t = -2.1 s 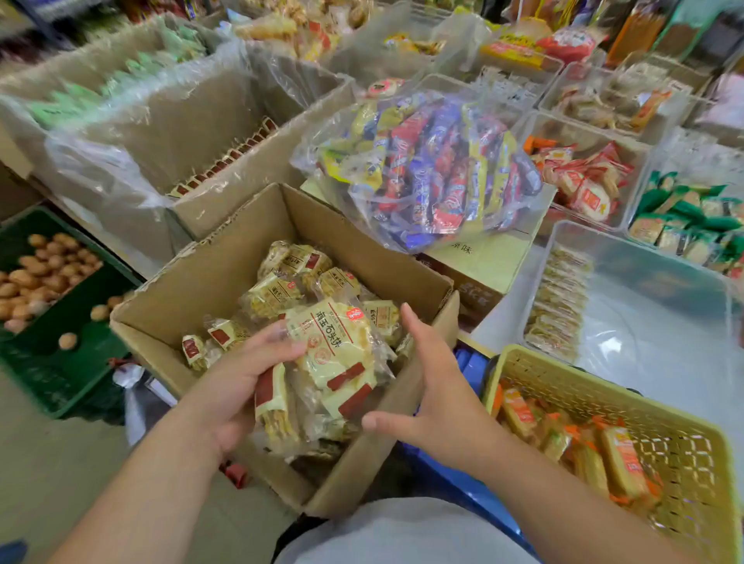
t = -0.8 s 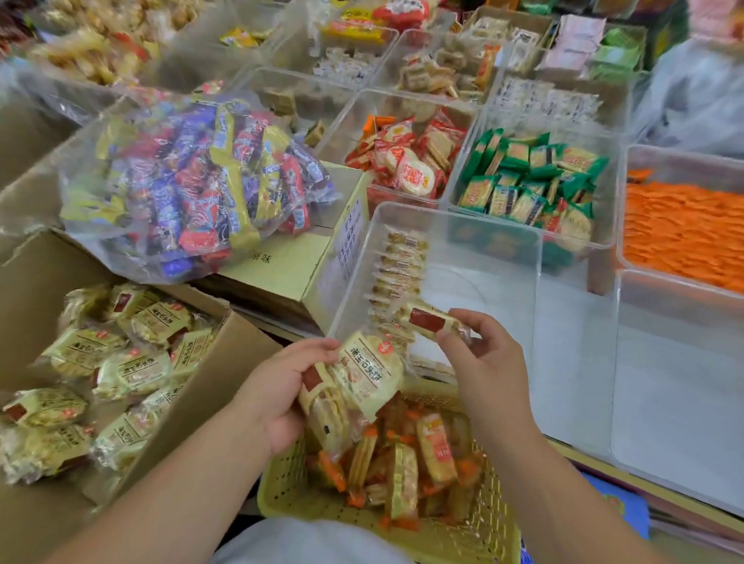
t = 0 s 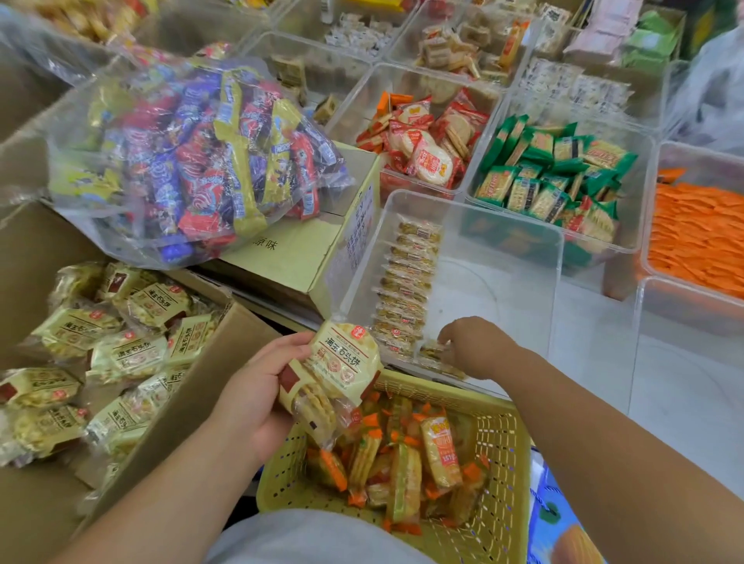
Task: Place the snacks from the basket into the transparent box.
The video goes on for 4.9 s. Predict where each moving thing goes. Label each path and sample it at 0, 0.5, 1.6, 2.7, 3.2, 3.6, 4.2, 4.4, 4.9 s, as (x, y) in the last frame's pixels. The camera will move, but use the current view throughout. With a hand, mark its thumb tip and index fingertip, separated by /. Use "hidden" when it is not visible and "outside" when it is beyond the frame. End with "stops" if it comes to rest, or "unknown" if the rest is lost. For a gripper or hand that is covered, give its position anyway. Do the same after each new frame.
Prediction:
yellow wrapped cracker packet: (345, 358) (348, 360) (468, 324) hidden hidden (443, 338) stops
yellow wrapped cracker packet: (309, 404) (310, 404) (317, 404) (329, 337) (435, 306) (471, 297) (434, 326) stops
left hand: (309, 356)/(316, 339) (313, 356)/(317, 342) (306, 329)/(333, 354) (306, 328)/(310, 323) (401, 332)/(407, 351) (392, 365)/(353, 307) (390, 361)/(349, 309) (390, 362)/(350, 308) (272, 411)/(269, 370)
right hand: (446, 350)/(444, 342) (428, 355)/(435, 341) (473, 327)/(477, 322) (399, 327)/(400, 303) (422, 321)/(433, 284) (478, 297)/(474, 282) (428, 323)/(428, 310) (425, 326)/(431, 306) (364, 305)/(389, 275)

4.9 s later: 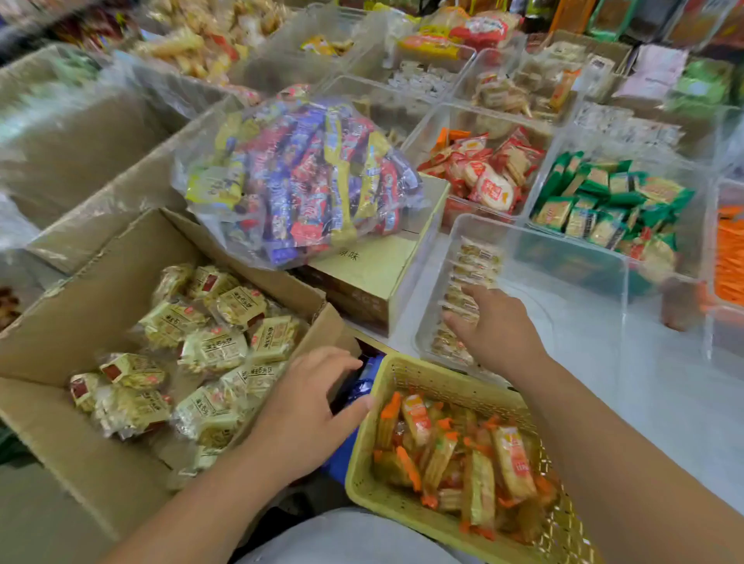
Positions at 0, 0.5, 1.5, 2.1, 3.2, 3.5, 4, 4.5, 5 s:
yellow wrapped cracker packet: hidden hidden hidden hidden (88, 402) (121, 375) (249, 417) (391, 386) (506, 355)
yellow wrapped cracker packet: hidden hidden (142, 412) (125, 404) (125, 364) (89, 313) (193, 350) (309, 358) (398, 332)
yellow wrapped cracker packet: hidden hidden hidden hidden hidden hidden hidden (351, 441) (439, 398)
left hand: (372, 398)/(363, 363) (146, 402)/(136, 368) (118, 407)/(159, 400) (101, 403)/(106, 409) (98, 393)/(110, 390) (100, 355)/(128, 340) (193, 363)/(218, 344) (336, 375)/(349, 372) (423, 351)/(423, 355)
right hand: (443, 312)/(462, 288) (170, 453)/(205, 416) (198, 429)/(229, 414) (195, 426)/(227, 411) (194, 422)/(229, 414) (133, 406)/(195, 347) (256, 433)/(274, 402) (420, 428)/(426, 402) (527, 377)/(520, 353)

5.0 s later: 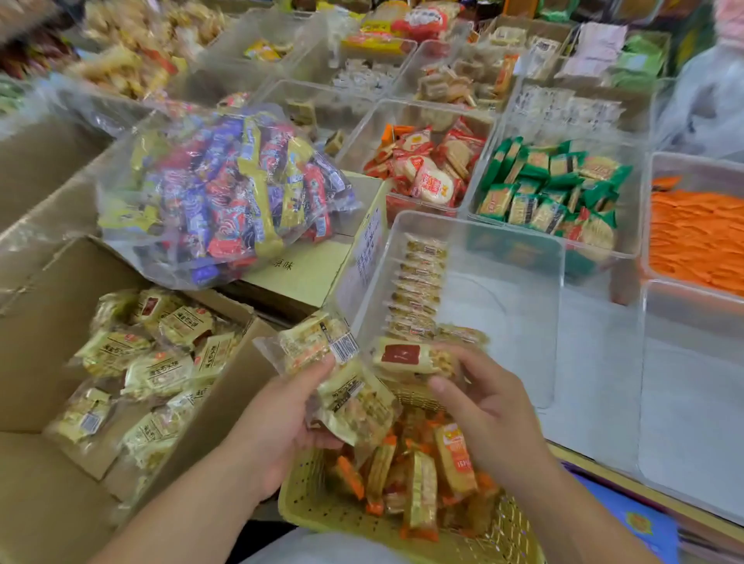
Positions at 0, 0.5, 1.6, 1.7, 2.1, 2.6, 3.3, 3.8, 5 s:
yellow wrapped cracker packet: (413, 358) (476, 294) (463, 320) stops
yellow wrapped cracker packet: (314, 343) (305, 326) (339, 332) (362, 346) (392, 365) (385, 368) (454, 312) (450, 311) (461, 310)
yellow wrapped cracker packet: (358, 407) (353, 366) (357, 385) (351, 379) (330, 360) (359, 393) (366, 339) (365, 344) (404, 330)
left hand: (334, 361)/(347, 363) (324, 340)/(339, 342) (362, 349)/(368, 353) (373, 369)/(369, 365) (355, 371)/(360, 343) (350, 340)/(372, 348) (333, 342)/(350, 330) (330, 340)/(349, 328) (368, 346)/(366, 353)
right hand: (429, 379)/(422, 356) (479, 294)/(480, 292) (410, 313)/(406, 297) (386, 345)/(382, 307) (423, 380)/(435, 357) (410, 383)/(404, 356) (461, 305)/(453, 300) (438, 315)/(447, 290) (404, 361)/(430, 309)

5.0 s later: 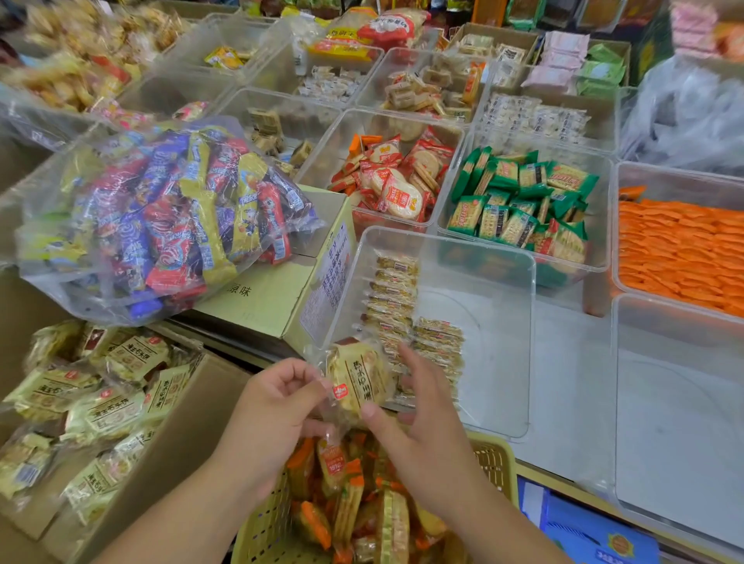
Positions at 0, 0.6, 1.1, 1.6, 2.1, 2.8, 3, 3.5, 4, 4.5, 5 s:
yellow wrapped cracker packet: (358, 374) (433, 300) (428, 319) (428, 319) (438, 318) stops
yellow wrapped cracker packet: hidden hidden hidden hidden hidden hidden hidden outside outside (14, 489) (20, 516)
yellow wrapped cracker packet: hidden hidden hidden hidden hidden hidden hidden hidden (124, 538) (16, 440) (2, 475)
yellow wrapped cracker packet: hidden hidden hidden hidden hidden hidden hidden hidden (133, 505) (97, 476) (39, 428)
left hand: (328, 383)/(325, 392) (383, 359)/(358, 321) (371, 384)/(326, 336) (369, 387)/(326, 337) (192, 482)/(175, 474) (42, 537)/(86, 453) outside/(138, 470) outside/(144, 452) outside/(144, 483) outside/(43, 407) outside/(34, 441)
right hand: (363, 404)/(393, 341) (444, 312)/(434, 288) (442, 312)/(429, 307) (428, 318)/(430, 293) (288, 389)/(300, 346) (57, 531)/(94, 491) (69, 523)/(98, 485) (74, 520)/(101, 485) (73, 521)/(102, 486) (79, 506)/(81, 438) (88, 546)/(52, 442)

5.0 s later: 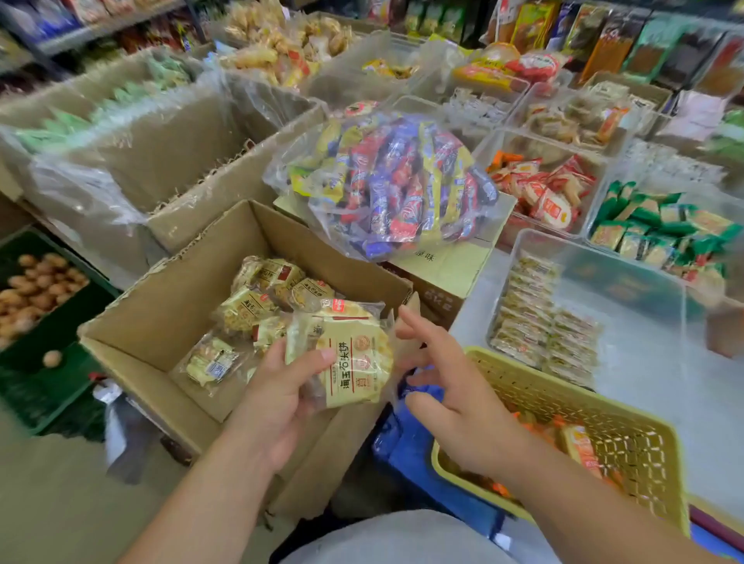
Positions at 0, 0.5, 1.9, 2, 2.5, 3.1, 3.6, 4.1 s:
yellow wrapped cracker packet: (352, 363) (493, 365) (628, 289) (608, 285) (565, 310) (601, 300) stops
yellow wrapped cracker packet: (320, 337) (450, 324) (525, 346) (525, 346) (520, 345) (554, 324) (564, 340) (552, 304)
yellow wrapped cracker packet: (346, 310) (434, 347) (495, 333) (494, 330) (491, 329) (524, 305) (596, 347) (576, 344)
left hand: (337, 356)/(318, 324) (446, 340)/(443, 339) (513, 338)/(508, 329) (512, 336)/(510, 329) (511, 337)/(508, 329) (549, 335)/(522, 303) (593, 365)/(572, 317) (561, 312)/(554, 298)
right hand: (410, 392)/(400, 313) (500, 371)/(495, 325) (651, 289)/(630, 285) (624, 284)/(609, 281) (572, 306)/(559, 302) (596, 297)/(571, 301) (591, 322)/(556, 325) (584, 350)/(580, 343)

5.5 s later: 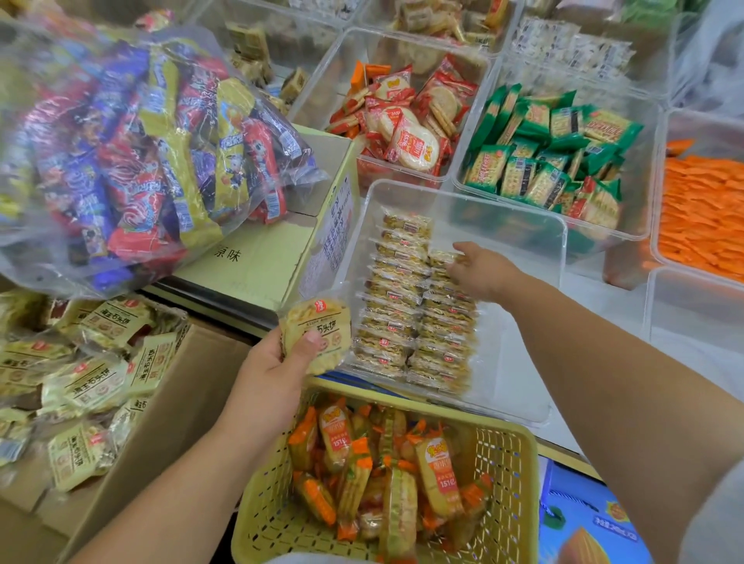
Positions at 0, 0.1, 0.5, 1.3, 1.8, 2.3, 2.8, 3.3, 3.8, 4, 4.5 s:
yellow wrapped cracker packet: (317, 333) (319, 344) (389, 353) (462, 237) (446, 249) (442, 248) (401, 280) hidden hidden hidden hidden
yellow cracker packet with barcode: (9, 436) (9, 436) (9, 436) (9, 436) (9, 436) (9, 436) (9, 436) (9, 436) outside outside (17, 499)
left hand: (317, 331)/(329, 322) (314, 335)/(328, 325) (370, 372)/(387, 313) (386, 378)/(330, 303) (383, 377)/(330, 305) (385, 371)/(330, 303) (160, 471)/(167, 415) outside outside/(10, 405) outside (17, 485)/outside
right hand: (450, 264)/(457, 242) (452, 269)/(461, 240) (413, 313)/(372, 332) (476, 237)/(463, 227) (453, 243)/(447, 244) (435, 254)/(450, 235) (219, 397)/(232, 350) (3, 527)/(76, 489) (30, 510)/(92, 486) stops

